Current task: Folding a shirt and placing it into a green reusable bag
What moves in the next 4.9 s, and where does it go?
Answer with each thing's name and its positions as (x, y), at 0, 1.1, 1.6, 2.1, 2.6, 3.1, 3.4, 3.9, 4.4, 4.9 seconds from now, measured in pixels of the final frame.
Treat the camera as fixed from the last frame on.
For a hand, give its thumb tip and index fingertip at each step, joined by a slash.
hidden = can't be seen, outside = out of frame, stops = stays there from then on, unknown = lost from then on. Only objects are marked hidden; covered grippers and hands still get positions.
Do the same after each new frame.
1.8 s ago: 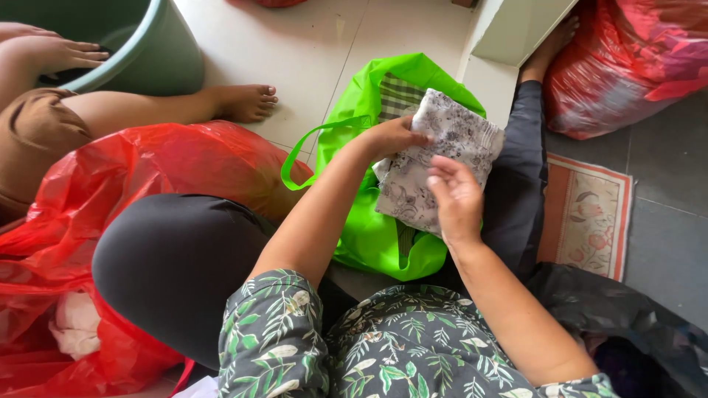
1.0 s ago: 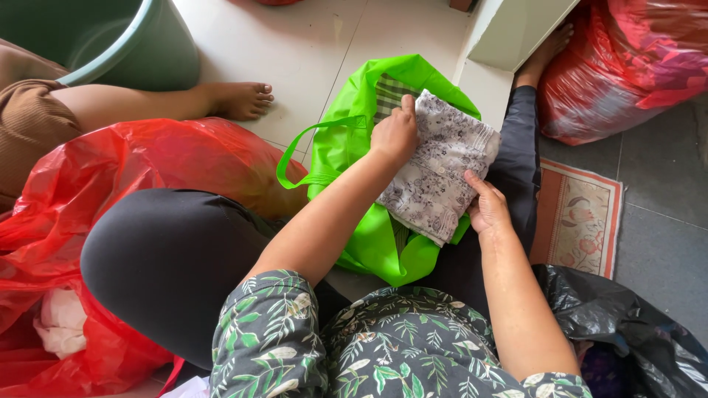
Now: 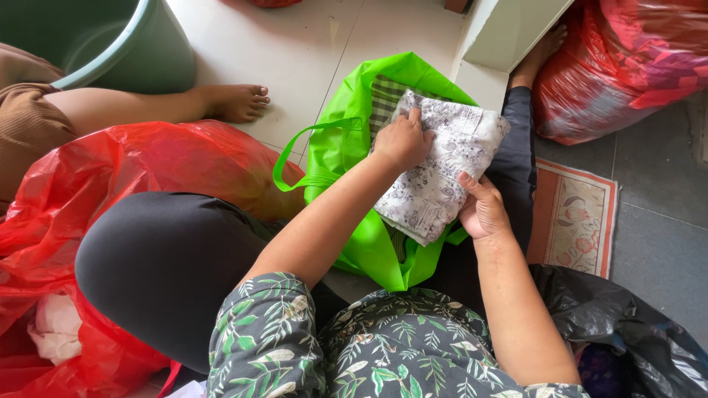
white floral shirt: (440, 167) (561, 166) (507, 223) (504, 221) (516, 223) (513, 225) stops
left hand: (432, 133)/(414, 121) (486, 131)/(527, 153) (478, 211)/(473, 181) (467, 225)/(476, 171) (493, 208)/(518, 198) (498, 215)/(508, 208) (504, 214)/(514, 206) (513, 232)/(509, 220) (515, 233)/(512, 217) (508, 200)/(514, 196)
right hand: (458, 174)/(468, 161) (551, 253)/(541, 190) (526, 246)/(530, 225) (526, 228)/(538, 207) (532, 245)/(538, 233) (530, 230)/(536, 221) (514, 225)/(523, 216) (518, 222)/(527, 215) (522, 228)/(533, 222) (523, 228)/(533, 221)

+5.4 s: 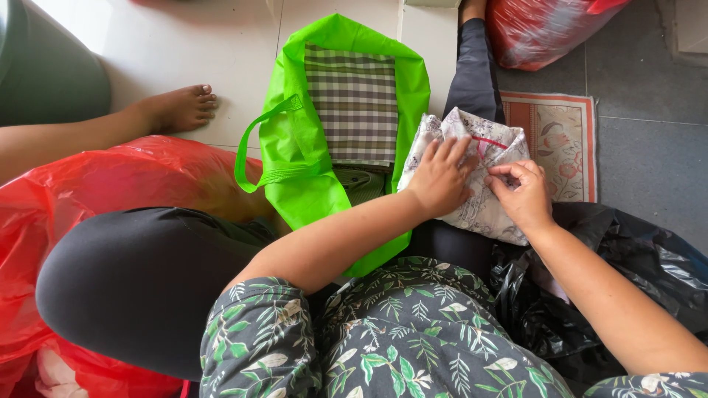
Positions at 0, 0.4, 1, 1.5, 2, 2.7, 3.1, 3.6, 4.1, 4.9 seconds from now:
white floral shirt: (469, 177) (472, 178) (468, 178) (467, 177) (469, 177) (482, 187) (479, 183) (480, 190) (493, 112) (413, 83)
green reusable bag: (343, 143) (343, 143) (343, 143) (343, 143) (343, 143) (343, 143) (343, 143) (343, 143) (347, 155) (337, 159)
left hand: (467, 188)/(472, 159) (470, 195)/(470, 161) (450, 158)/(413, 153) (468, 161)/(435, 156) (458, 172)/(445, 156) (452, 180)/(467, 142) (451, 176)/(464, 137) (453, 181)/(471, 148) (366, 117)/(366, 74) (282, 108)/(275, 92)
right hand: (488, 182)/(490, 173) (475, 186)/(476, 177) (478, 184)/(482, 157) (475, 187)/(470, 169) (475, 188)/(469, 170) (517, 186)/(502, 127) (515, 187)/(501, 160) (505, 185)/(495, 156) (521, 118)/(530, 88) (433, 95)/(441, 67)

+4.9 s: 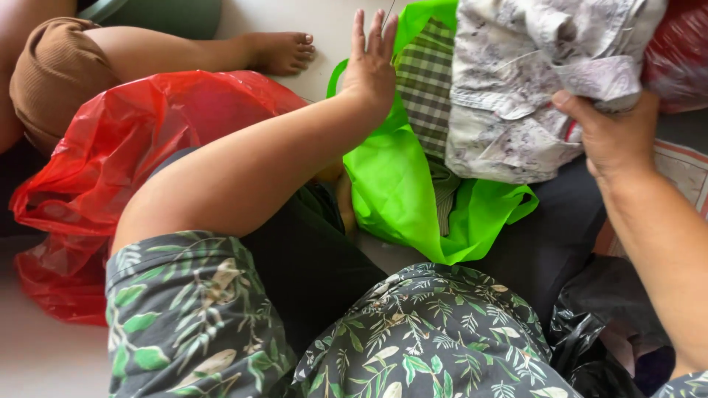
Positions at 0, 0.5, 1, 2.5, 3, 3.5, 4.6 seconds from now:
white floral shirt: (542, 83) (487, 106) (439, 139) (401, 182) (400, 174) (416, 176) (428, 196)
green reusable bag: (426, 144) (439, 130) (442, 119) (444, 117) (446, 119) (439, 118) (442, 143)
left hand: (381, 77)/(378, 58) (406, 184)/(389, 170) (354, 214)/(358, 188) (363, 217)/(363, 208) (365, 217)/(367, 207) (371, 212)/(369, 204) (414, 88)/(418, 72)
right hand: (561, 102)/(584, 72) (507, 126)/(517, 111) (465, 150)/(460, 133) (408, 190)/(404, 180) (413, 174)/(403, 147) (403, 216)/(381, 197) (438, 150)/(426, 143)

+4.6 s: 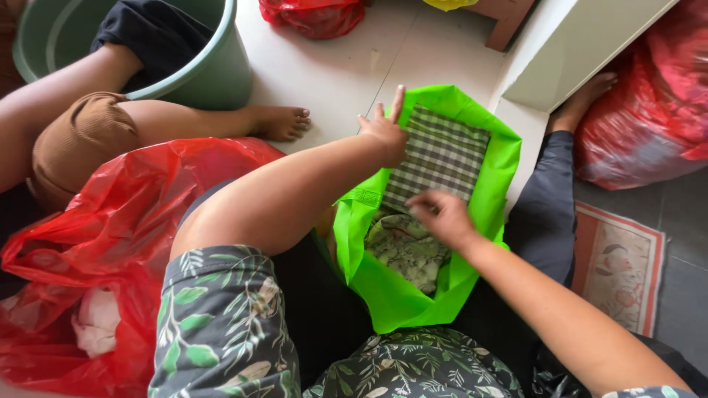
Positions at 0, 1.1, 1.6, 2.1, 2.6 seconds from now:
left hand: (399, 156)/(403, 141) (416, 118)/(423, 102) (436, 154)/(451, 127) (453, 198)/(445, 146) (456, 201)/(445, 148)
right hand: (421, 212)/(411, 204) (524, 167)/(524, 178) (519, 169)/(524, 173) (518, 178)/(530, 178) (516, 192)/(529, 185)

